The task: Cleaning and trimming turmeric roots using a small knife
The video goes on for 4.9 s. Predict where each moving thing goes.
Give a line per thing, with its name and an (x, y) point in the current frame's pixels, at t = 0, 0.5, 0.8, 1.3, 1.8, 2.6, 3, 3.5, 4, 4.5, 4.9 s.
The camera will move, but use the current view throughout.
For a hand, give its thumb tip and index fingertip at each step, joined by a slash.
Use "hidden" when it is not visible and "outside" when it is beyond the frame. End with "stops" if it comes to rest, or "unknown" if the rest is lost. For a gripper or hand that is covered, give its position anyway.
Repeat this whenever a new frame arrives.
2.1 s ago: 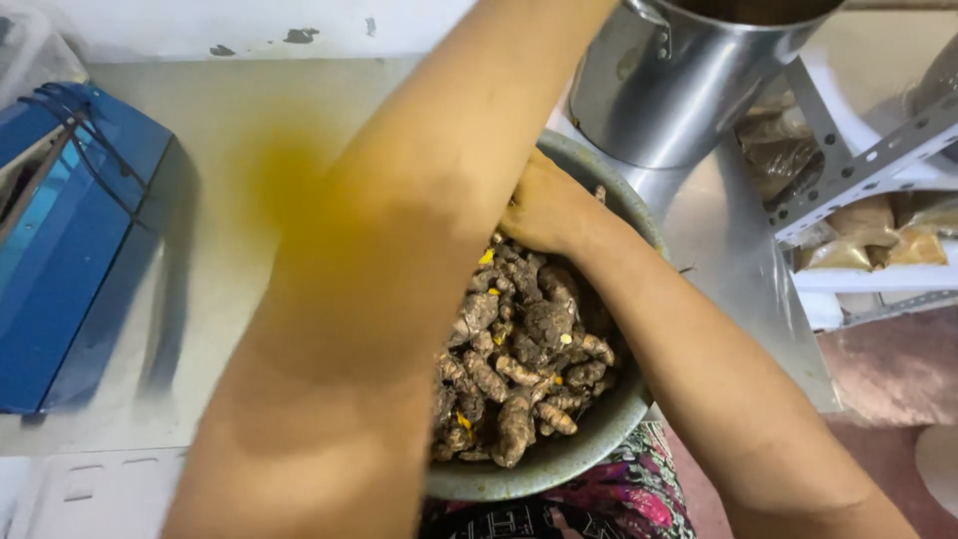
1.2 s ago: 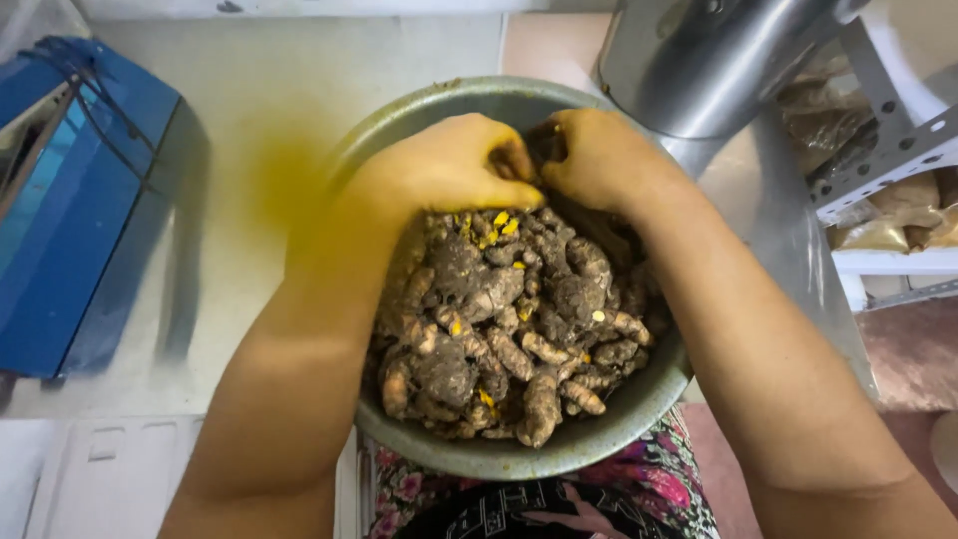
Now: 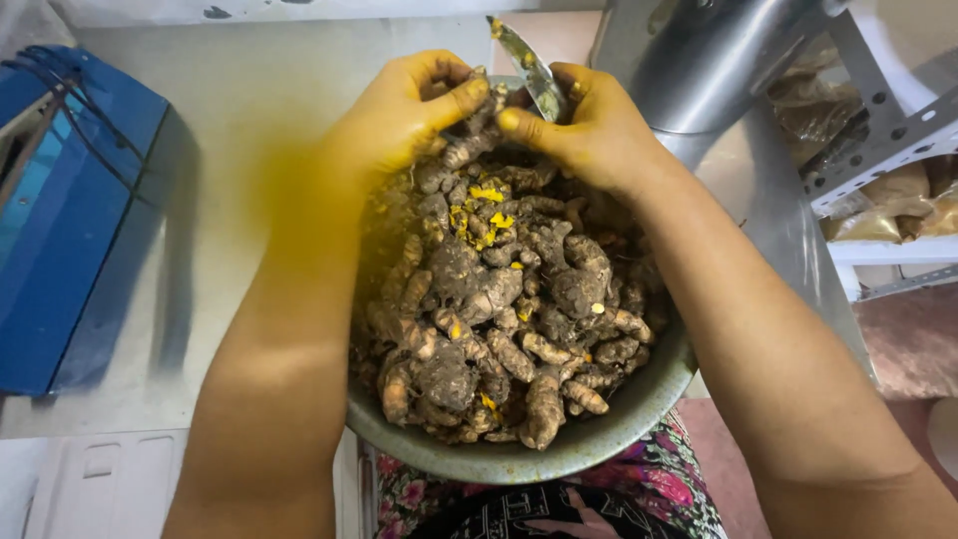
small knife: (534, 75) (519, 85) (524, 86) (513, 66) (513, 67) (504, 81) (497, 126) (504, 88) (496, 117) (485, 121) (500, 93)
small turmeric root piece: (476, 99) (469, 82) (386, 48) (458, 100) (484, 112) (492, 120) (488, 103) stops
branched turmeric root clump: (470, 145) (468, 134) (481, 145) (509, 184) (509, 184) hidden hidden hidden hidden hidden hidden
left hand: (484, 86)/(480, 87) (479, 77)/(480, 77) (389, 16)/(399, 21) (455, 82)/(463, 69) (480, 91)/(489, 75) (486, 101)/(487, 84) (487, 95)/(494, 82) (483, 91)/(496, 76) (478, 84)/(493, 71) (478, 84)/(486, 76) (476, 88)/(492, 66)
right hand: (503, 116)/(513, 104) (499, 136)/(504, 122) (499, 139)/(513, 127) (519, 85)/(520, 108) (485, 103)/(532, 86) (459, 165)/(522, 111) (461, 159)/(515, 134) (463, 150)/(525, 110) (472, 146)/(524, 139) (472, 145)/(520, 137) (470, 144)/(527, 119)

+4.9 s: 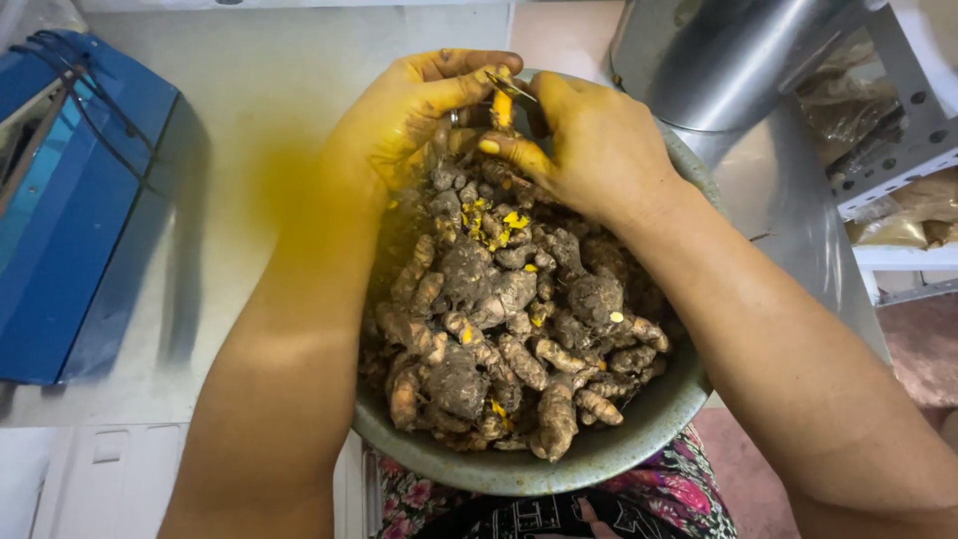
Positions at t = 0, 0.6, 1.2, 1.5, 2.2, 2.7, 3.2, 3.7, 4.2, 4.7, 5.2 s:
small knife: (518, 91) (505, 114) (527, 112) (505, 109) (506, 127) (504, 127) (516, 79) (518, 89) (522, 107) (502, 134) (518, 105)
left hand: (494, 86)/(511, 63) (502, 90)/(517, 73) (499, 95)/(516, 82) (502, 97)/(513, 85) (498, 89)/(507, 79) (503, 85)/(510, 75) (507, 96)/(515, 85) (504, 96)/(513, 87) (497, 92)/(502, 83) (506, 91)/(507, 84) (491, 77)/(499, 62)
right hand: (485, 144)/(545, 119) (481, 152)/(536, 130) (477, 155)/(543, 121) (477, 158)/(534, 130) (482, 146)/(534, 134) (490, 151)/(534, 142) (478, 152)/(545, 106) (479, 150)/(541, 112) (479, 146)/(541, 129) (482, 157)/(539, 151) (471, 159)/(534, 117)

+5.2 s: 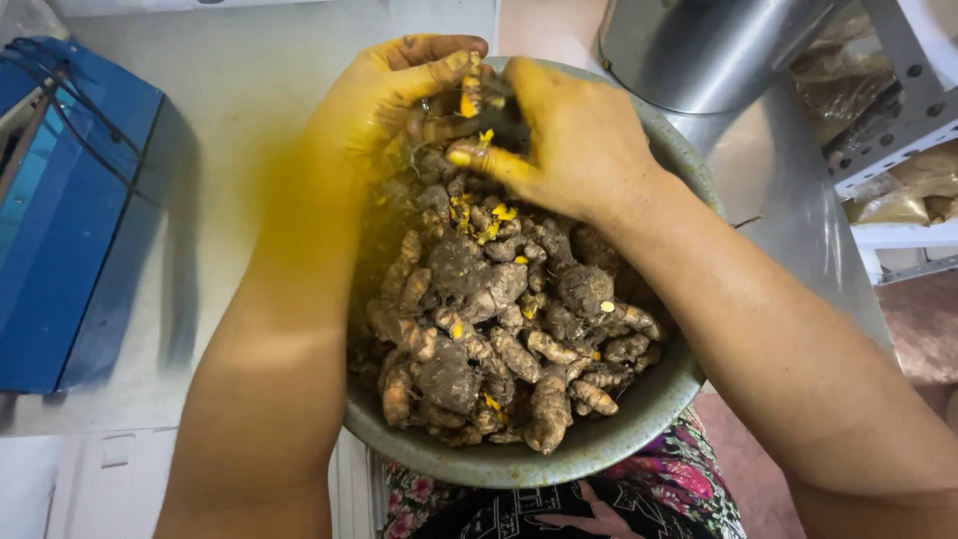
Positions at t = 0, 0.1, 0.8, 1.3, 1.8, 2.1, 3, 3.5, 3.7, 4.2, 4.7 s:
small knife: (501, 93) (502, 69) (498, 89) (491, 101) (481, 113) (489, 97) (504, 92) (481, 108) (500, 94) (512, 51) (515, 56)
small turmeric root piece: (472, 87) (475, 90) (492, 73) (490, 77) (489, 90) (499, 78) (489, 73) (487, 84) (478, 71) (494, 82) (499, 83)
left hand: (472, 66)/(480, 49) (476, 67)/(490, 51) (491, 50)/(506, 50) (489, 52)/(496, 48) (494, 60)/(498, 64) (495, 66)/(501, 56) (490, 46)/(504, 42) (494, 57)/(499, 54) (478, 45)/(491, 36) (493, 67)/(502, 46) (500, 67)/(520, 37)
right hand: (455, 151)/(518, 105) (456, 141)/(526, 91) (470, 120)/(520, 98) (470, 123)/(525, 117) (483, 139)/(518, 124) (476, 131)/(511, 106) (470, 124)/(527, 105) (474, 132)/(521, 123) (475, 117)/(526, 112) (470, 113)/(543, 85) (471, 111)/(542, 79)

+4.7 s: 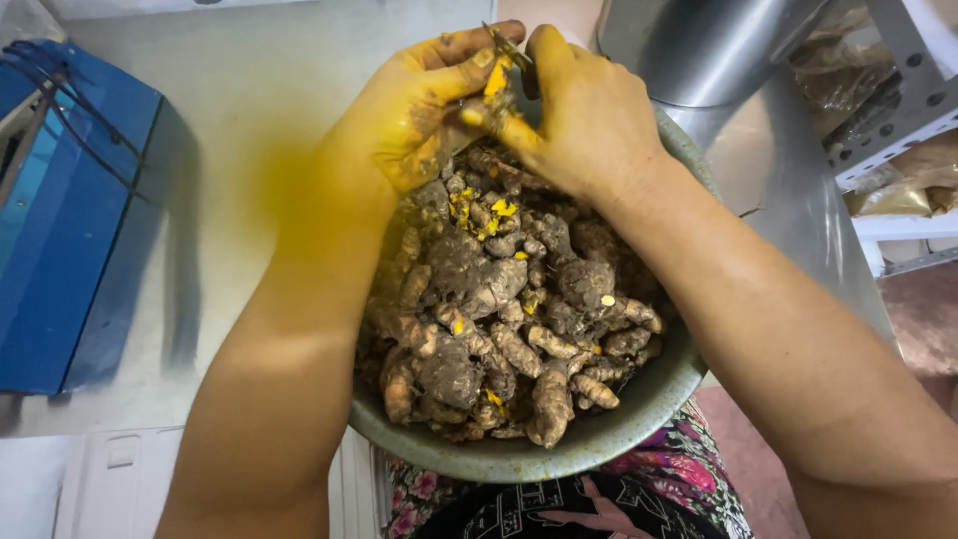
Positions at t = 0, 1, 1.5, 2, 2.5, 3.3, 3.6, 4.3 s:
small knife: (512, 52) (504, 74) (502, 96) (499, 83) (509, 66) (480, 98) (499, 85) (491, 65)
small turmeric root piece: (495, 79) (494, 65) (489, 69) (488, 72) (475, 68) (489, 74) (491, 74) (490, 48)
left hand: (497, 64)/(517, 33) (485, 66)/(507, 22) (485, 61)/(495, 40) (480, 70)/(483, 46) (470, 58)/(479, 36) (491, 53)/(501, 40) (488, 66)/(501, 43) (471, 68)/(491, 31)
right hand: (468, 108)/(539, 75) (479, 108)/(530, 96) (477, 118)/(529, 112) (476, 115)/(529, 100) (479, 102)/(537, 92) (487, 124)/(521, 113) (482, 123)/(521, 101) (492, 83)/outside

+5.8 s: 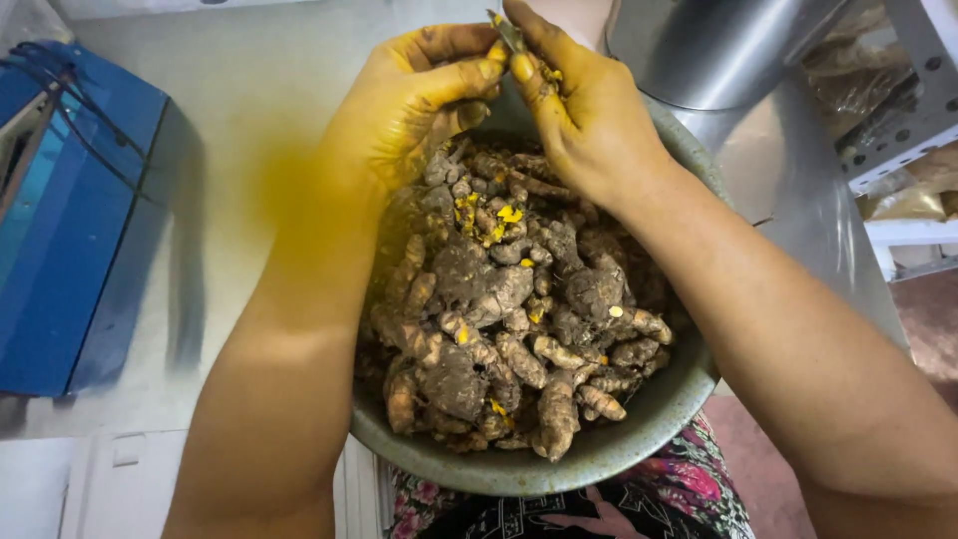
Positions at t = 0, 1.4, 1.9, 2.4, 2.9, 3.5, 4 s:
small knife: (512, 39) (499, 60) (505, 57) (513, 29) (506, 50) (512, 37) (502, 41)
small turmeric root piece: (495, 55) (490, 53) (496, 48) (493, 56) (497, 44) (497, 63) (501, 35)
left hand: (493, 70)/(492, 37) (497, 90)/(502, 36) (505, 87)/(504, 35) (506, 81)/(492, 41) (500, 69)/(476, 41) (502, 60)/(485, 45) (490, 55)/(481, 10)
right hand: (517, 65)/(511, 6) (508, 84)/(509, 14) (509, 75)/(518, 0) (520, 57)/(510, 11) (512, 72)/(510, 7) stops

